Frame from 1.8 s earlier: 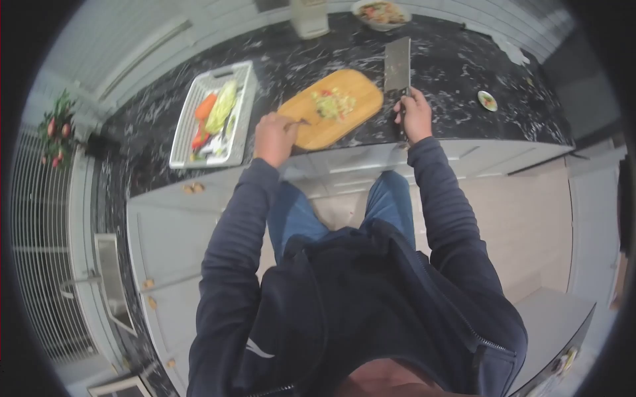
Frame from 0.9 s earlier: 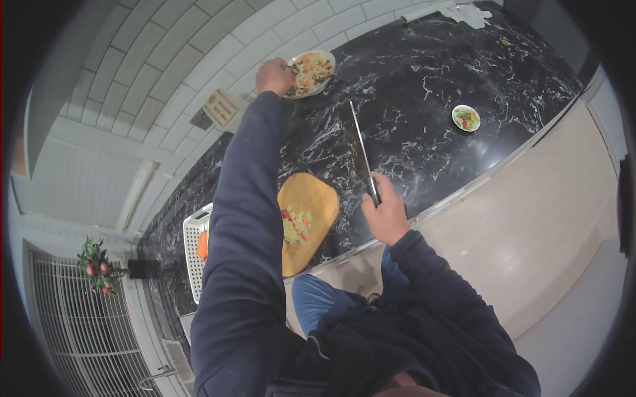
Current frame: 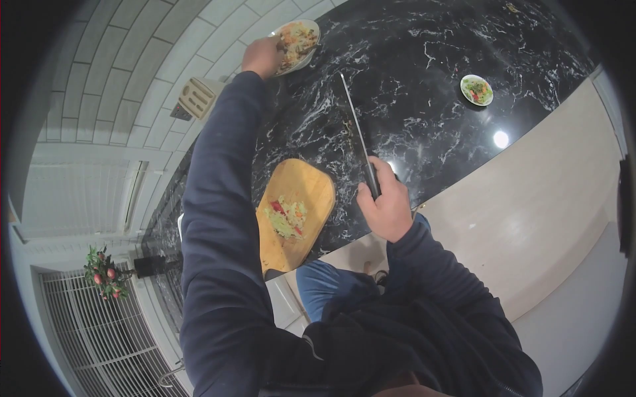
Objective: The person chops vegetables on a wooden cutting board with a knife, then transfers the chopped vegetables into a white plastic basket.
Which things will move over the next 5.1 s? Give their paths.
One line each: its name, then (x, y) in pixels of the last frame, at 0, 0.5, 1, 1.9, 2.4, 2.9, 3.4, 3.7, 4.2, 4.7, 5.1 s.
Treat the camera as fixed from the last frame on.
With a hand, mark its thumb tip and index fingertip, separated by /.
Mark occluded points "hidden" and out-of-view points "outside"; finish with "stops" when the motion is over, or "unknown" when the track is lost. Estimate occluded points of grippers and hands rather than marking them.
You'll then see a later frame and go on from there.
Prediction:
steel cleaver with black handle: (357, 134) (358, 132) (359, 132) (258, 248) (260, 251) (267, 252) (280, 198) (332, 157) (324, 155) stops
left hand: (277, 49)/(279, 54) (268, 51)/(267, 48) (247, 218)/(242, 207) (234, 247)/(238, 235) (239, 245)/(247, 242) (245, 246)/(246, 260) (251, 258)/(255, 253) (202, 282)/(208, 288) (207, 259)/(209, 265) (206, 253)/(205, 259) (203, 263)/(202, 266)
right hand: (363, 185)/(368, 162) (362, 180)/(367, 155) (364, 183)/(370, 157) (284, 268)/(284, 247) (287, 271)/(284, 253) (291, 270)/(287, 255) (309, 221)/(310, 217) (349, 185)/(353, 171) (340, 194)/(346, 168) (338, 196)/(341, 176) (341, 193)/(342, 173)

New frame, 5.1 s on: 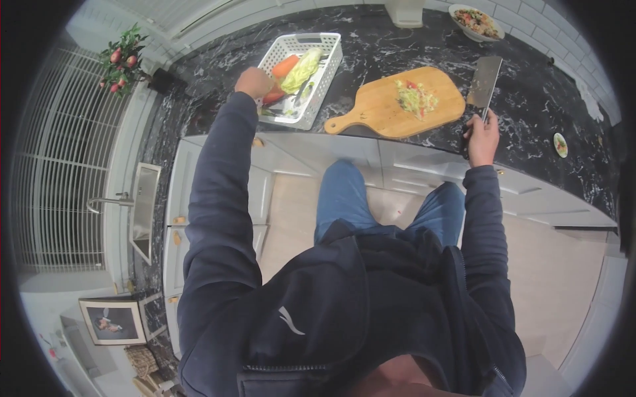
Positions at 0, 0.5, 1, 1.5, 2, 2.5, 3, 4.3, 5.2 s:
steel cleaver with black handle: (483, 89) (479, 88) (407, 102) (385, 97) (377, 96) (375, 94) (373, 93) (371, 87) (372, 87)
green leafy vegetable sprig: hidden (336, 57) (373, 113) (378, 115) stops
left hand: (272, 86)/(263, 90) (327, 55)/(326, 61) (361, 116)/(362, 112) (370, 118)/(373, 125) stops
right hand: (476, 118)/(479, 110) (471, 118)/(476, 109) (428, 142)/(421, 124) (410, 125)/(402, 111) (404, 121)/(398, 112) (401, 120)/(396, 109) (400, 121)/(393, 110) (394, 115)/(389, 105) (397, 116)/(392, 105)

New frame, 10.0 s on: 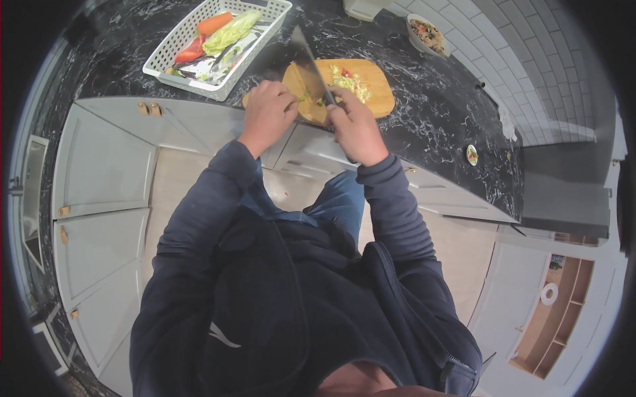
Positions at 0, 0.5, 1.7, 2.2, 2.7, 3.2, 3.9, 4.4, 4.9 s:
steel cleaver with black handle: (311, 71) (326, 66) (358, 64) (339, 77) (323, 78) (332, 84) (334, 88) (336, 84) (328, 87)
left hand: (293, 102)/(292, 106) (292, 102)/(293, 106) (284, 97)/(282, 104) (302, 93)/(297, 104) (301, 96)/(297, 106) (299, 96)/(296, 105) (314, 101)/(308, 110) stops
right hand: (336, 106)/(327, 96) (348, 103)/(340, 92) (375, 105)/(365, 94) (362, 116)/(354, 102) (346, 112)/(338, 102) (356, 120)/(345, 111) (357, 124)/(346, 114) (356, 116)/(351, 102) (353, 120)/(345, 107)

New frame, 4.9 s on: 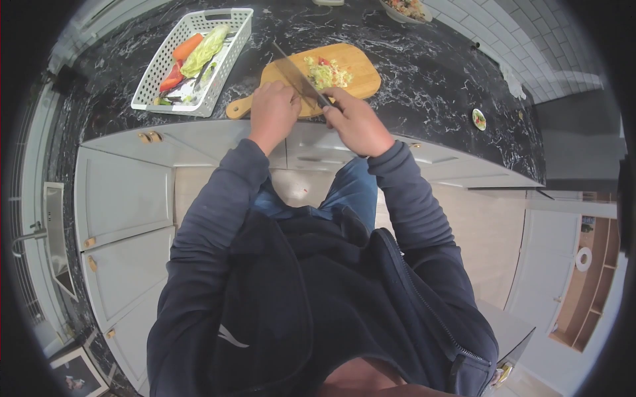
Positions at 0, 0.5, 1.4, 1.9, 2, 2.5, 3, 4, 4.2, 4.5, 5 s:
steel cleaver with black handle: (298, 79) (302, 74) (304, 69) (298, 68) (296, 69) (290, 76) (304, 65) (299, 65) (298, 72) (294, 74) (315, 57)
left hand: (293, 97)/(288, 107) (291, 98)/(289, 109) (294, 102)/(290, 113) (290, 101)/(293, 102) (285, 98)/(289, 102) (273, 102)/(276, 101) (275, 105)/(275, 100) stops
right hand: (330, 106)/(323, 95) (330, 102)/(324, 90) (329, 97)/(321, 87) (327, 95)/(319, 87) (326, 95)/(318, 86) (318, 97)/(311, 88) (329, 92)/(320, 85) (327, 98)/(317, 87) (325, 99)/(316, 90) (327, 99)/(318, 90) (346, 84)/(334, 78)

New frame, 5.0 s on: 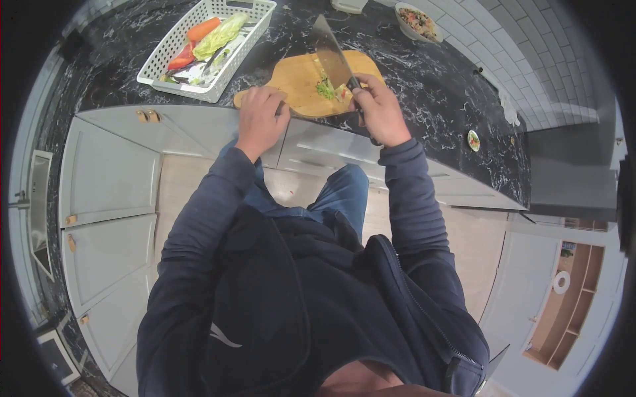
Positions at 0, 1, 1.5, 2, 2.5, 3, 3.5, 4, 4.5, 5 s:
steel cleaver with black handle: (334, 60) (328, 70) (358, 70) (378, 78) (375, 69) (362, 105) (410, 77) (406, 80) stops
left hand: (282, 104)/(284, 100) (282, 106)/(283, 105) (293, 103)/(290, 100) (329, 93)/(336, 88) (296, 62)/(299, 39) (377, 111)/(378, 98) (203, 48)/(191, 45) (186, 78)/(181, 84) (169, 75)/(159, 77) (172, 69)/(167, 70)
right hand: (360, 91)/(348, 83) (354, 101)/(345, 94) (377, 102)/(364, 94) (388, 113)/(379, 102) (382, 112)/(383, 94) (374, 136)/(381, 127) (399, 106)/(395, 98) (396, 108)/(395, 110) (395, 106)/(393, 106) (395, 105)/(392, 104)

